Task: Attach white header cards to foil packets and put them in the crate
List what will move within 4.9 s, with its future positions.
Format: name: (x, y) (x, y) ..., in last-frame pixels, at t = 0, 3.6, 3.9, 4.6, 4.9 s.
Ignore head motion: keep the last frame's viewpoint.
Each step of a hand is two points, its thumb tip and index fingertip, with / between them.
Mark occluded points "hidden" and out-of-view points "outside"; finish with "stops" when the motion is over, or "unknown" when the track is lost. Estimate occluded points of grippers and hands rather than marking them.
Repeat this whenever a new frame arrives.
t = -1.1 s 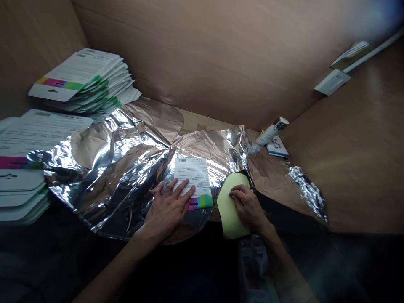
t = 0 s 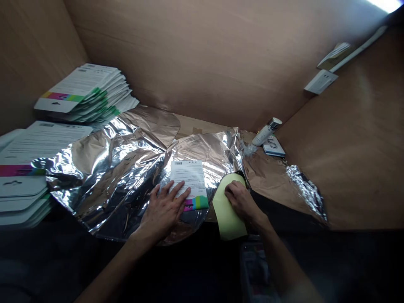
silver foil balloon: (129, 181) (157, 186) (148, 184) (154, 184) (148, 190)
left hand: (184, 203)/(191, 190) (138, 160)/(134, 153) (138, 160)/(135, 153) unknown
right hand: (227, 192)/(226, 195) (145, 154)/(143, 152) (111, 138)/(104, 132) (176, 146)/(172, 145) (201, 176)/(195, 174)

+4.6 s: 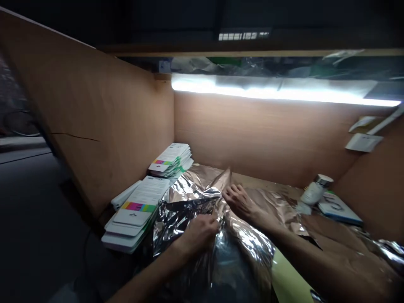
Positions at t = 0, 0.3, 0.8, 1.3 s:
silver foil balloon: (211, 231) (210, 235) (213, 242) (214, 242)
right hand: (228, 197)/(224, 196) (253, 232)/(246, 228) (260, 234)/(256, 221) (253, 217)/(250, 206)

